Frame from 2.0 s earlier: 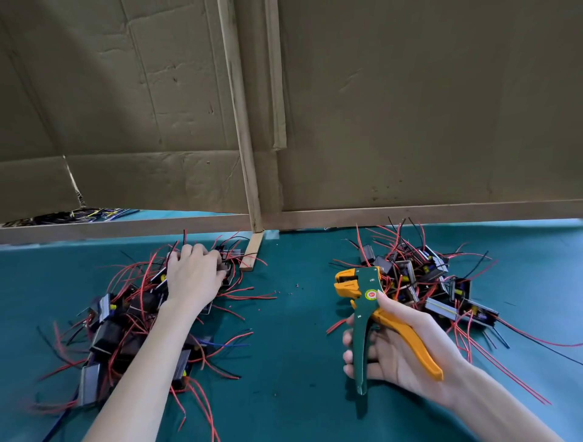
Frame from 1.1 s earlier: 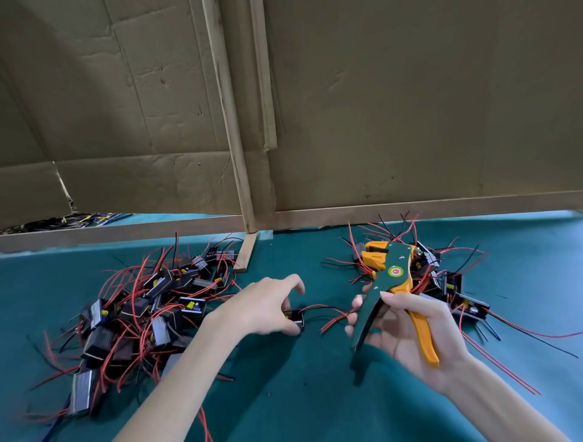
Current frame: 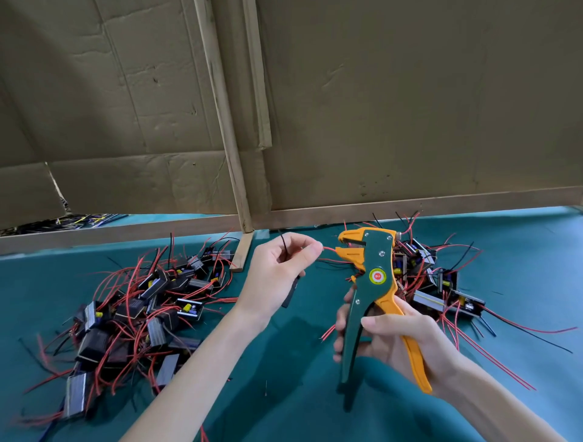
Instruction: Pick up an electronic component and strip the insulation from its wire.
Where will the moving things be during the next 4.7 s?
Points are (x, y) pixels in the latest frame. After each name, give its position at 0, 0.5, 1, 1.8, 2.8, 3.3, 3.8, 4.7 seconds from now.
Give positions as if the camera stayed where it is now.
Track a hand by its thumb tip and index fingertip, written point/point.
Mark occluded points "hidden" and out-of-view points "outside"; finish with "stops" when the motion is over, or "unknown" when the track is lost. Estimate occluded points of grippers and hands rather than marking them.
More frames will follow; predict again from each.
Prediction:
green and orange wire stripper: (376, 290) (367, 299) (369, 301) (376, 310) (379, 294) (375, 302) stops
left hand: (319, 244)/(321, 253) (318, 245)/(320, 251) (324, 243)/(323, 257) (325, 256)/(325, 267) (286, 246)/(289, 266) (319, 244)/(328, 259) (324, 244)/(334, 263) (322, 254)/(330, 275)
right hand: (359, 330)/(341, 304) (346, 306)/(324, 302) (351, 306)/(330, 300) (334, 348)/(346, 342) (344, 328)/(338, 319) (343, 338)/(334, 327) (340, 344)/(335, 332) (335, 337)/(342, 341)

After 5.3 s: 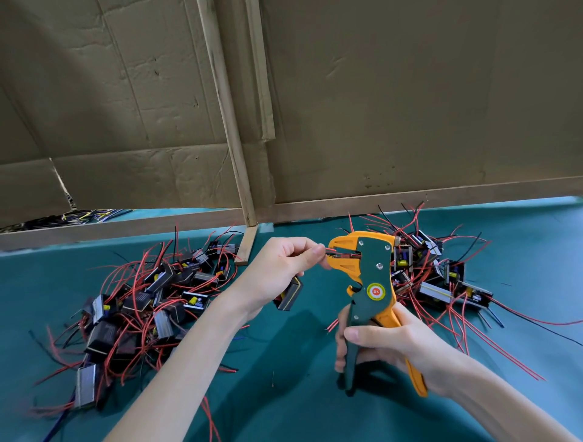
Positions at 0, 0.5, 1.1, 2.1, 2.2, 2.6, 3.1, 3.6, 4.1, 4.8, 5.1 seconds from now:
green and orange wire stripper: (374, 303) (372, 297) (378, 292) (426, 269) (428, 269) (425, 271) (426, 270) (411, 274) (397, 280) (384, 299) (381, 304)
black component with red and black wires: (288, 294) (299, 213) hidden hidden hidden hidden hidden hidden hidden hidden hidden
black component with red and black wires: (160, 278) (160, 278) (160, 278) (152, 267) (154, 269) (190, 217) (297, 300) (301, 305) (306, 283) (303, 281) (290, 284)
left hand: (327, 243)/(332, 268) (317, 155)/(331, 160) (343, 216)/(342, 196) (148, 280)/(152, 253) (153, 282)/(155, 256) (193, 231)/(188, 202) (298, 308)/(307, 272) (310, 288)/(311, 288) (302, 265)/(308, 266) (330, 244)/(332, 250) (332, 248)/(329, 257)
right hand: (341, 336)/(337, 331) (342, 330)/(336, 328) (352, 322)/(340, 325) (387, 276)/(383, 277) (389, 276)/(386, 275) (387, 278)/(384, 277) (387, 277)/(383, 276) (372, 287)/(370, 285) (357, 306)/(354, 295) (352, 331)/(340, 319) (347, 335)/(339, 328)

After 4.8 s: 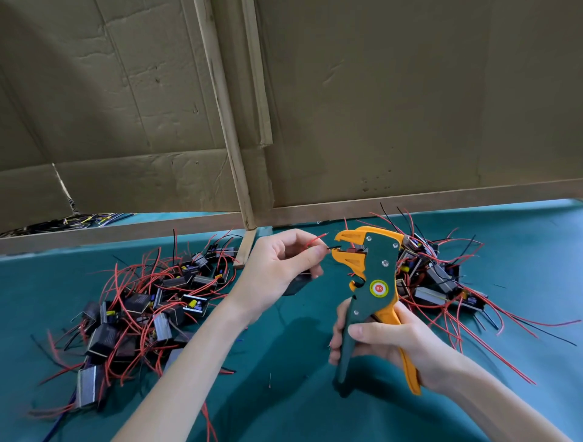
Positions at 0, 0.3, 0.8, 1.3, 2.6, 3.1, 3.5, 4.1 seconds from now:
green and orange wire stripper: (377, 301) (374, 306) (371, 311) (384, 305) (375, 311) (375, 304) (367, 297) (375, 293)
black component with red and black wires: (296, 283) (283, 286) (275, 288) (286, 284) (287, 287) (288, 296) (326, 197) (451, 267)
left hand: (325, 248)/(326, 253) (326, 252)/(323, 260) (318, 263)/(315, 273) (307, 242)/(304, 254) (320, 255)/(319, 279) (315, 265)/(322, 282) (314, 162)/(336, 160) (290, 242)/(306, 241)
right hand: (346, 332)/(335, 321) (341, 337)/(333, 329) (339, 337)/(336, 338) (345, 322)/(362, 341) (338, 336)/(341, 338) (336, 334)/(346, 339) (341, 328)/(329, 327) (349, 319)/(339, 317)

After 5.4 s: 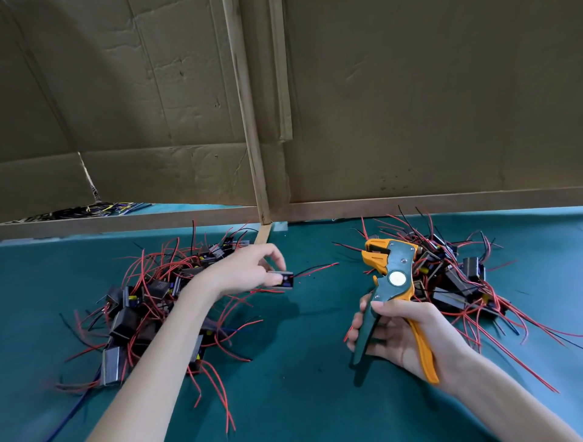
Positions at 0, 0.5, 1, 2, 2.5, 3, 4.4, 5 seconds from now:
green and orange wire stripper: (394, 292) (404, 287) (402, 288) (399, 289) (391, 300) (388, 307) (392, 306) (391, 315)
black component with red and black wires: (281, 280) (303, 310) (301, 297) (299, 276) (311, 277) (300, 280) (295, 285) (288, 287)
left hand: (279, 278)/(283, 273) (302, 290)/(305, 295) (315, 272)/(314, 271) (314, 243)/(322, 241) (337, 245)/(340, 249) (335, 252)/(334, 259) (335, 253)/(336, 258) (332, 261)/(330, 267)
right hand: (368, 315)/(356, 313) (376, 305)/(362, 303) (375, 307)/(361, 306) (367, 314)/(355, 309) (355, 334)/(348, 324) (353, 338)/(352, 332) (357, 336)/(347, 328) (349, 344)/(358, 340)

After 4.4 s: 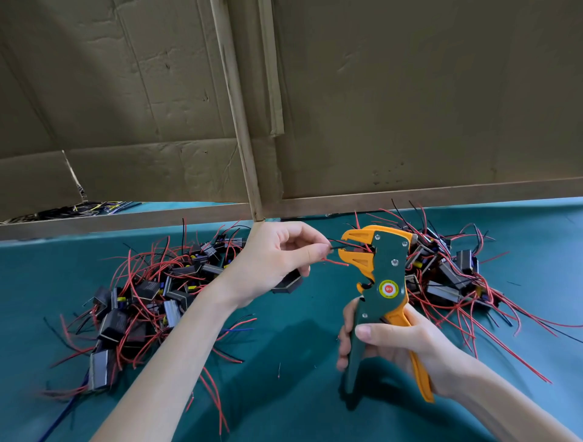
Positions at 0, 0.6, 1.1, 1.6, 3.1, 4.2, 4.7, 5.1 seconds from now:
green and orange wire stripper: (386, 302) (385, 311) (379, 292) (392, 288) (398, 283) (409, 277) stops
black component with red and black wires: (287, 283) (280, 284) (287, 246) (466, 251) stops
black component with red and black wires: hidden hidden hidden hidden (240, 216) hidden (308, 291) (308, 286)
left hand: (328, 249)/(329, 254) (326, 257)/(324, 264) (304, 210)/(315, 210) (442, 223)/(411, 197) (248, 211)/(249, 213) (306, 298)/(316, 295) (325, 280)/(323, 281) (320, 279)/(315, 278)
right hand: (351, 333)/(342, 324) (344, 341)/(353, 336) (352, 327)/(338, 319) (366, 318)/(347, 306) (368, 300)/(355, 297) (377, 289)/(364, 288) stops

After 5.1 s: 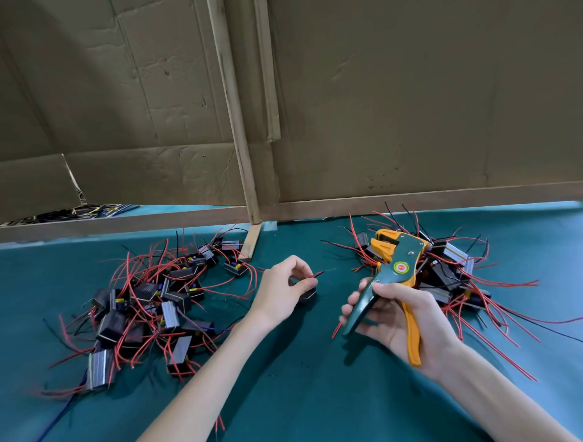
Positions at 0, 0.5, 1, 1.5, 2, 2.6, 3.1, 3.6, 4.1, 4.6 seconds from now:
green and orange wire stripper: (397, 281) (387, 283) (381, 293) (376, 301) (375, 305) (378, 308) (392, 280) (383, 287) (378, 294) (370, 309)
black component with red and black wires: (303, 288) (302, 269) (308, 268) (298, 273) (295, 277) (300, 276) (306, 273) (300, 267) (304, 271) (288, 288)
left hand: (316, 281)/(310, 280) (306, 249)/(308, 241) (326, 245)/(331, 246) (319, 253)/(327, 255) (321, 256)/(327, 260) (320, 258)/(319, 253) (307, 241)/(313, 253) (318, 241)/(326, 244) (326, 248)/(334, 249) (322, 270)/(328, 274)
right hand: (366, 292)/(354, 291) (357, 304)/(347, 300) (352, 321)/(339, 316) (346, 330)/(337, 327) (343, 328)/(341, 330) (337, 330)/(353, 343) (363, 304)/(348, 299) (354, 314)/(342, 310) (352, 325)/(339, 320) (334, 348)/(326, 339)

